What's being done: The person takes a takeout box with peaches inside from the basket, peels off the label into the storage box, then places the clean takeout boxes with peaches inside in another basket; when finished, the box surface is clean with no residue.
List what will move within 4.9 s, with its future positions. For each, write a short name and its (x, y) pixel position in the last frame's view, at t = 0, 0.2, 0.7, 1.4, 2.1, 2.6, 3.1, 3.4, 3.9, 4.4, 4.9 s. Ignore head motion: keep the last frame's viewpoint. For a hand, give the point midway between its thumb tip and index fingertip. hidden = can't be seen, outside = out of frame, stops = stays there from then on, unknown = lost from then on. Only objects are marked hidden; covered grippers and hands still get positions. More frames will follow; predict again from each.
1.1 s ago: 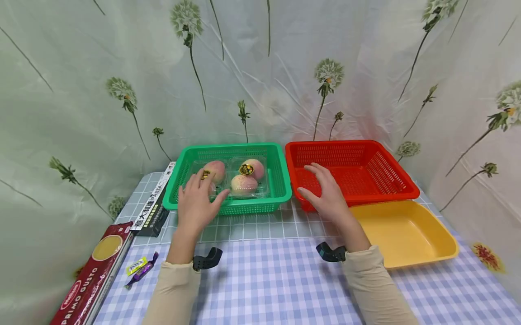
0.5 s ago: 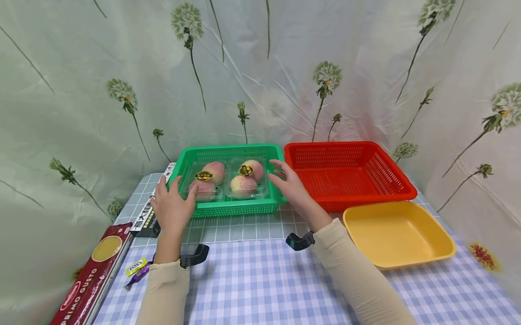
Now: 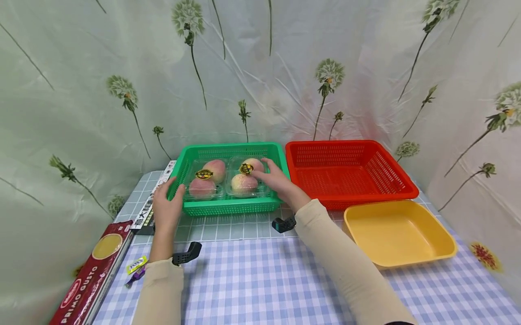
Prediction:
clear plastic box of peaches: (247, 177) (247, 177) (246, 177) (247, 175) (249, 175) (257, 165) (263, 171) (269, 190) (275, 219) (278, 242) (280, 239)
black and gold label sticker: (246, 168) (246, 168) (245, 168) (241, 167) (241, 171) (249, 156) (262, 161) (268, 182) (276, 214) (277, 240) (278, 234)
left hand: (174, 181) (174, 181) (173, 182) (174, 183) (173, 183) (173, 184) (171, 185) (169, 183) (200, 170) (252, 203) (264, 229)
right hand: (255, 165) (252, 169) (251, 169) (250, 166) (251, 165) (265, 154) (281, 161) (287, 176) (292, 198) (285, 216) (286, 212)

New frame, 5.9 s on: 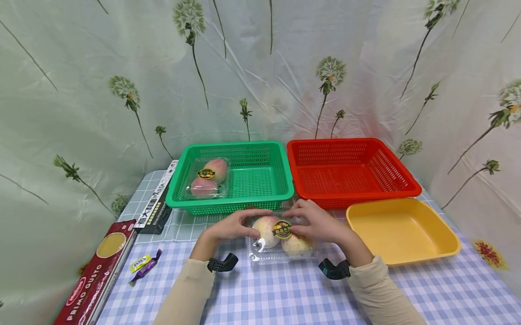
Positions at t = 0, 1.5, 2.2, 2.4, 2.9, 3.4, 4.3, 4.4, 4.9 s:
clear plastic box of peaches: (282, 237) (282, 237) (283, 236) (283, 236) (285, 237) (285, 237) (286, 240) (288, 238) (316, 208)
black and gold label sticker: (282, 229) (288, 223) (349, 205) (359, 209) (365, 221) stops
left hand: (265, 226) (265, 225) (262, 224) (262, 223) (263, 220) (264, 217) (268, 220) (270, 217) (285, 190)
right hand: (285, 226) (283, 217) (346, 200) (356, 207) (362, 219) (370, 215) (397, 182) stops

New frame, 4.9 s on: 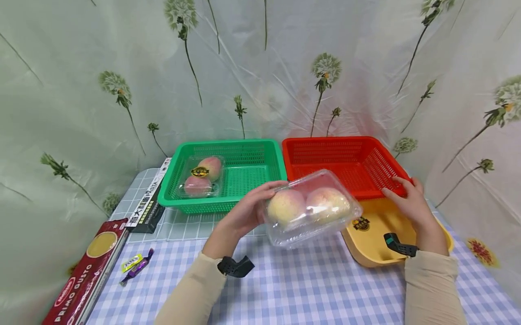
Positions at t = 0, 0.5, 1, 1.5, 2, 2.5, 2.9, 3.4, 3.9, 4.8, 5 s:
clear plastic box of peaches: (310, 208) (324, 165) (327, 172) (335, 174) (350, 175) stops
left hand: (279, 189) (300, 154) (314, 158) (321, 175) (336, 180) (333, 172) (301, 185) (235, 180) (193, 177) (169, 183) (168, 182)
right hand: (389, 183) (389, 182) (390, 183) (389, 182) (390, 182) (390, 183) (390, 184) (390, 184) (391, 183) (288, 166) (261, 170)

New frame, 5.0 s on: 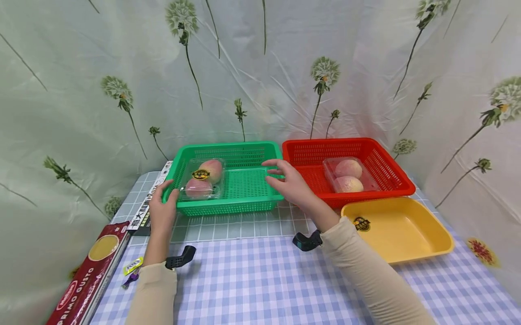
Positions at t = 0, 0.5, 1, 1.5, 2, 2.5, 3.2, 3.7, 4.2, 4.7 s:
clear plastic box of peaches: (204, 179) (204, 179) (203, 178) (206, 179) (218, 178) (230, 177) (234, 167) (248, 188) (262, 219) (275, 234)
black and gold label sticker: (201, 174) (201, 174) (200, 173) (203, 174) (213, 176) (225, 175) (235, 158) (253, 181) (272, 213) (280, 229)
left hand: (169, 184) (168, 186) (167, 186) (167, 185) (168, 186) (168, 186) (168, 186) (165, 186) (173, 173) (230, 202)
right hand: (261, 171) (228, 177) (215, 178) (217, 175) (223, 176) (238, 172) (254, 160) (273, 177) (286, 199) (290, 210)

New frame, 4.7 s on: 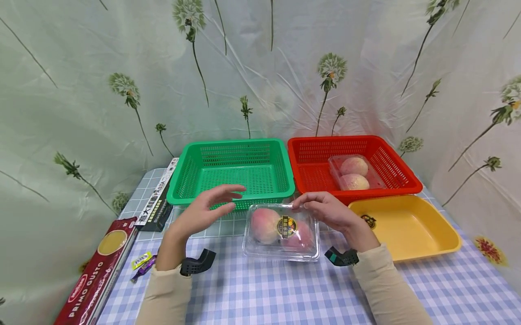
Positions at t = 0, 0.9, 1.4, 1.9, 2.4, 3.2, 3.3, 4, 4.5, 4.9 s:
black and gold label sticker: (369, 220) (369, 220) (369, 220) (369, 220) (367, 221) (368, 222) (368, 223) (369, 221) (371, 215) (363, 203)
left hand: (237, 199) (262, 229) (265, 231) stops
right hand: (296, 207) (305, 212) (352, 211) (363, 218) (364, 224) (370, 224) (369, 223) (371, 221) (367, 212) (362, 201)

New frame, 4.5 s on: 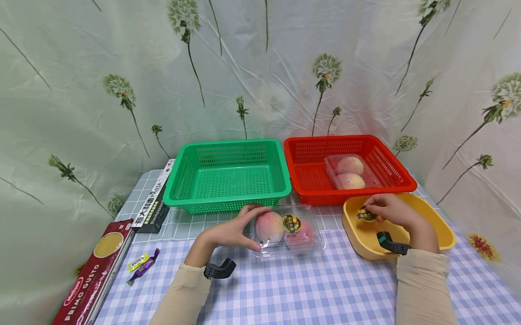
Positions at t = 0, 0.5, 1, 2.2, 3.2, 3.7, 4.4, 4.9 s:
clear plastic box of peaches: (287, 229) (286, 229) (286, 229) (285, 230) (285, 230) (286, 232) (285, 237) (285, 242)
black and gold label sticker: (366, 214) (358, 202) (359, 209) (357, 222) stops
black and gold label sticker: (291, 224) (291, 224) (291, 224) (291, 222) (292, 225) (304, 216) (358, 217) (367, 231)
left hand: (263, 230) (263, 230) (263, 230) (263, 230) (264, 230) (263, 229) (263, 219) (264, 228)
right hand: (363, 211) (358, 200) (357, 207) (287, 221) (286, 217) (298, 207) (355, 213) (367, 222)

